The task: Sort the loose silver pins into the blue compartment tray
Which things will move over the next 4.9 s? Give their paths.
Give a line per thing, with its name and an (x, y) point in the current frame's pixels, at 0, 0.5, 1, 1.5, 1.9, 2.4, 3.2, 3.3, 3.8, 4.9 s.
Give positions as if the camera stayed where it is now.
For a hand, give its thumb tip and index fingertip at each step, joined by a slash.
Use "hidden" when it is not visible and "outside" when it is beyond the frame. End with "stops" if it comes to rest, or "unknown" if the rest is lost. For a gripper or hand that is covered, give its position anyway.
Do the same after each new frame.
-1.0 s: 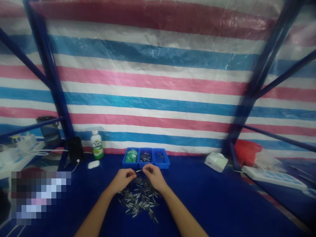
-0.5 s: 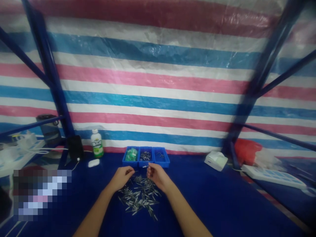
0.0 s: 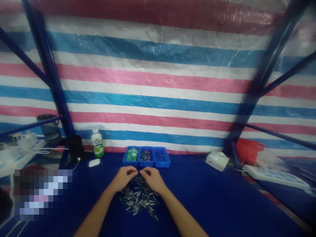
small silver pin: (139, 172) (140, 170) (147, 161) (148, 167) hidden hidden hidden hidden hidden hidden
small silver pin: hidden hidden hidden hidden hidden (133, 177) (135, 176) (136, 175) (138, 171) hidden
left hand: (137, 172)/(138, 174) (137, 170)/(138, 168) (134, 168)/(135, 166) (133, 168)/(134, 168) (129, 171)/(131, 172) (126, 177)/(131, 177) (135, 170)/(135, 178) (136, 170)/(135, 180) (136, 168)/(134, 176) (129, 162)/(129, 170)
right hand: (142, 170)/(141, 175) (144, 169)/(144, 173) (149, 163)/(148, 162) (151, 162)/(153, 168) (148, 164)/(146, 166) (140, 182)/(137, 183) (139, 176)/(137, 178) (139, 175)/(137, 178) (141, 170)/(140, 169) (153, 161)/(149, 166)

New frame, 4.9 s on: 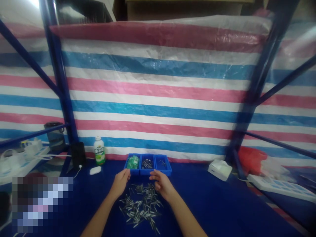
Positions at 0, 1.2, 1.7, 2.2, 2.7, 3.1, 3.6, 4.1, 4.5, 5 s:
small silver pin: hidden hidden (138, 179) (139, 177) (155, 168) hidden hidden hidden hidden hidden
left hand: (130, 169)/(130, 178) (129, 177)/(128, 182) (137, 179)/(137, 184) (137, 177)/(136, 184) (131, 169)/(132, 175) (131, 170)/(131, 174) (132, 172)/(131, 177) (138, 179)/(137, 186) stops
right hand: (154, 169)/(150, 174) (137, 196)/(135, 196) (142, 179)/(139, 180) (142, 175)/(141, 174) (156, 166)/(156, 171) (146, 175)/(145, 178) (135, 196)/(135, 197) (143, 178)/(140, 179) (142, 175)/(141, 174) (143, 176)/(142, 177)

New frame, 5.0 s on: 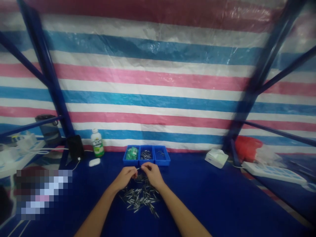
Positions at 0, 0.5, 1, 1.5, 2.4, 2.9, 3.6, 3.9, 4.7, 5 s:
small silver pin: (139, 169) (152, 157) hidden hidden hidden hidden hidden hidden hidden hidden
small silver pin: hidden hidden hidden hidden hidden (136, 168) (152, 160) hidden hidden hidden
left hand: (136, 170)/(136, 178) (133, 164)/(133, 170) (132, 162)/(132, 169) (129, 166)/(127, 172) (133, 165)/(133, 174) (135, 165)/(135, 172) (129, 159)/(132, 166) (128, 159)/(131, 165) (130, 161)/(131, 167) (136, 169)/(137, 173)
right hand: (142, 166)/(141, 167) (154, 157)/(153, 157) (153, 157)/(151, 161) (131, 186)/(128, 184) (136, 174)/(134, 176) (139, 168)/(138, 167) (154, 157)/(153, 163) (148, 160)/(145, 163) (135, 182)/(134, 183) (141, 172)/(138, 175)

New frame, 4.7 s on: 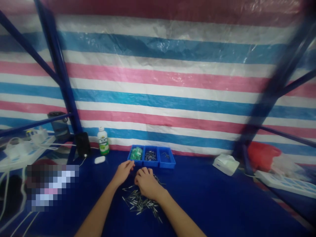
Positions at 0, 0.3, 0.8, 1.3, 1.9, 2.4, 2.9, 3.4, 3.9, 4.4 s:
small silver pin: hidden hidden (142, 170) (152, 161) hidden hidden hidden hidden hidden hidden
small silver pin: hidden hidden hidden hidden hidden hidden hidden (142, 167) (155, 159) hidden
left hand: (135, 161)/(135, 166) (141, 169)/(141, 173) (141, 172)/(141, 172) (138, 163)/(139, 165) (133, 160)/(133, 163) (132, 160)/(132, 162) (142, 168)/(139, 176) (141, 166)/(140, 173) (134, 161)/(134, 167) (133, 162)/(134, 166)
right hand: (139, 182)/(138, 183) (145, 172)/(142, 175) (145, 170)/(142, 167) (155, 160)/(154, 162) (145, 170)/(143, 169) (129, 187)/(131, 187) (146, 174)/(144, 175) (145, 167)/(144, 168) (156, 160)/(156, 159) (154, 159)/(152, 162)

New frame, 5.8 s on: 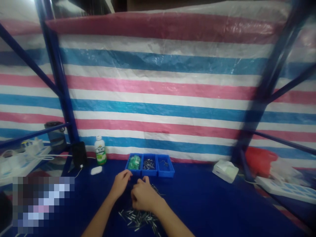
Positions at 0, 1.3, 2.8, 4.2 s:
left hand: (130, 172)/(132, 176) (131, 172)/(132, 176) (137, 175)/(137, 179) (130, 169)/(131, 173)
right hand: (136, 199)/(135, 199) (154, 166)/(152, 169) (139, 181)/(137, 182) (137, 191)/(137, 192)

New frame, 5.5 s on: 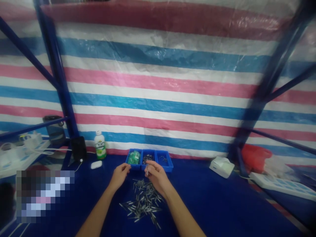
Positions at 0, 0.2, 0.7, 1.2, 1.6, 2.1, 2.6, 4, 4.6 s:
small silver pin: hidden hidden hidden hidden hidden (146, 170) (151, 163) hidden hidden
right hand: (149, 167)/(147, 162) (154, 164)/(152, 167) (140, 180)/(139, 181) (134, 198)/(133, 197) (136, 187)/(131, 187) (148, 167)/(146, 167) (152, 161)/(152, 167) (130, 194)/(129, 196) (149, 166)/(148, 168)

